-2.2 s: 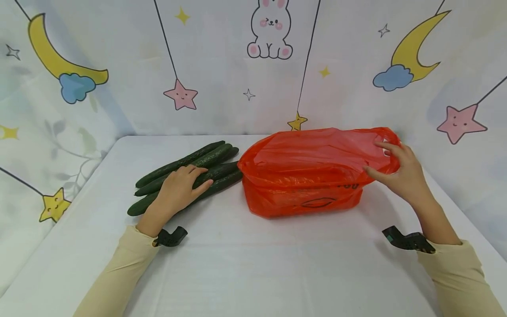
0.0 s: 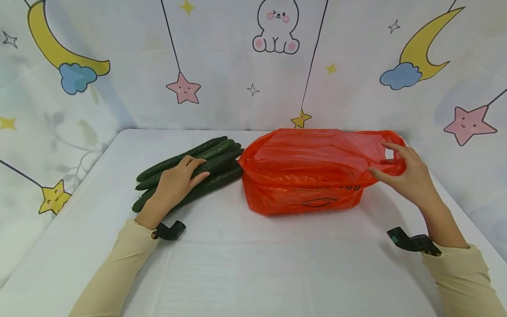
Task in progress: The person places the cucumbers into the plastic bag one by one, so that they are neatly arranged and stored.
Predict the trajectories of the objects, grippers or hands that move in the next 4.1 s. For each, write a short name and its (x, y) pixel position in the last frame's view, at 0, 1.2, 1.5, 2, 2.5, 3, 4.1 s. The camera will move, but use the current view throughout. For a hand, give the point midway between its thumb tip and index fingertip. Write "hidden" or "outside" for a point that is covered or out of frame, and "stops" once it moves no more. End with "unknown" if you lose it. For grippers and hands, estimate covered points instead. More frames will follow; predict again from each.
long dark green cucumber: (188, 173) (188, 164) (187, 161) (189, 155) (202, 146) (215, 144) (250, 151)
left hand: (207, 169) (205, 160) (206, 156) (210, 147) (223, 144) (239, 143) (273, 151)

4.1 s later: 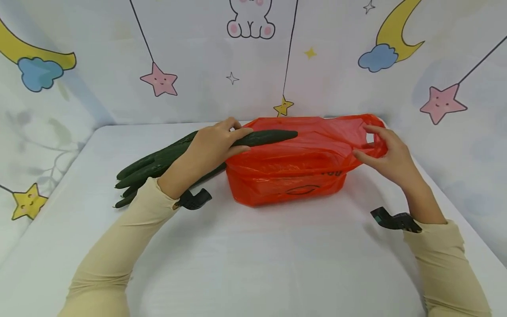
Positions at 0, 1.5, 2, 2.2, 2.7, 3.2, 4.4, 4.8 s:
long dark green cucumber: (227, 143) (257, 148) (267, 147) (271, 147) (281, 148) (287, 151) (287, 160) (287, 163)
left hand: (252, 142) (285, 151) (295, 151) (299, 151) (307, 154) (313, 157) (309, 163) (306, 166)
right hand: (361, 140) (354, 143) stops

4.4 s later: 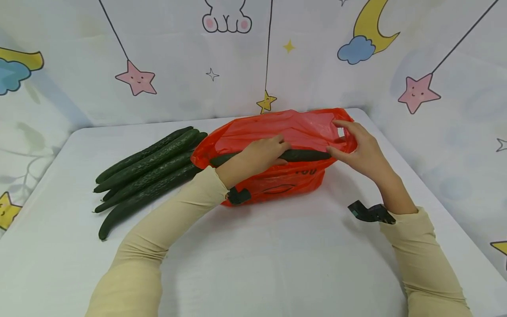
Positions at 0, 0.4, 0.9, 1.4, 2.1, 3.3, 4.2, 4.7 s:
long dark green cucumber: (269, 156) (269, 159) (268, 163) (265, 167) (263, 171) (258, 173) stops
left hand: (291, 158) (288, 161) (286, 166) (284, 170) (282, 174) (269, 170) (262, 151) (250, 154)

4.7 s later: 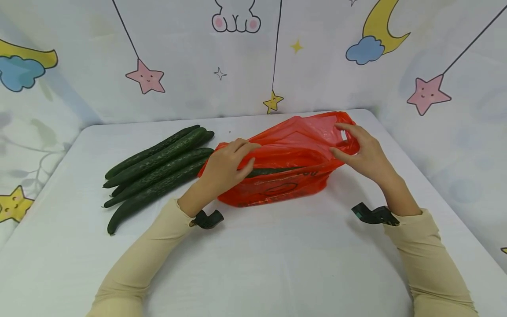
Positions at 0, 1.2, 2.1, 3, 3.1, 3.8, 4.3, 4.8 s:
curved dark green cucumber: (154, 191) (154, 191) (154, 191) (154, 191) (154, 191) (155, 189) (158, 186) (164, 179)
left hand: (257, 153) (214, 150) (193, 167) (191, 174) (190, 175) (189, 177) (187, 175) (185, 168)

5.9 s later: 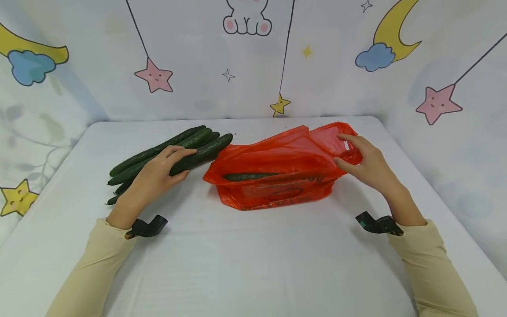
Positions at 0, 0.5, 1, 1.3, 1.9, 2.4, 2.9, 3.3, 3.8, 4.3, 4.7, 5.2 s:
curved dark green cucumber: (173, 168) (180, 162) (189, 162) (196, 161) (215, 163) (230, 162) (240, 162) (249, 163) (256, 162) (266, 162) (272, 163) (280, 161)
left hand: (191, 162) (196, 158) (205, 158) (212, 159) (230, 164) (247, 164) (259, 165) (269, 166) (278, 165) (289, 165) (294, 166) (306, 164)

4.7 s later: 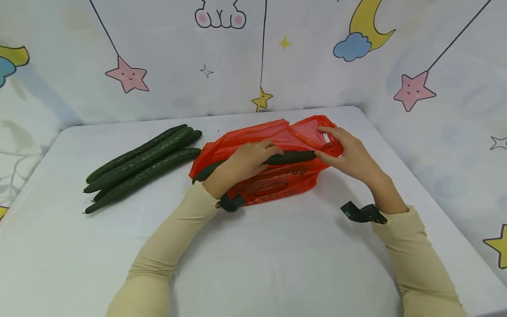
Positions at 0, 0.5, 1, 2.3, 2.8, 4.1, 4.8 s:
left hand: (276, 161) (288, 159) (288, 156) (281, 163) (271, 166) (231, 162) (201, 156)

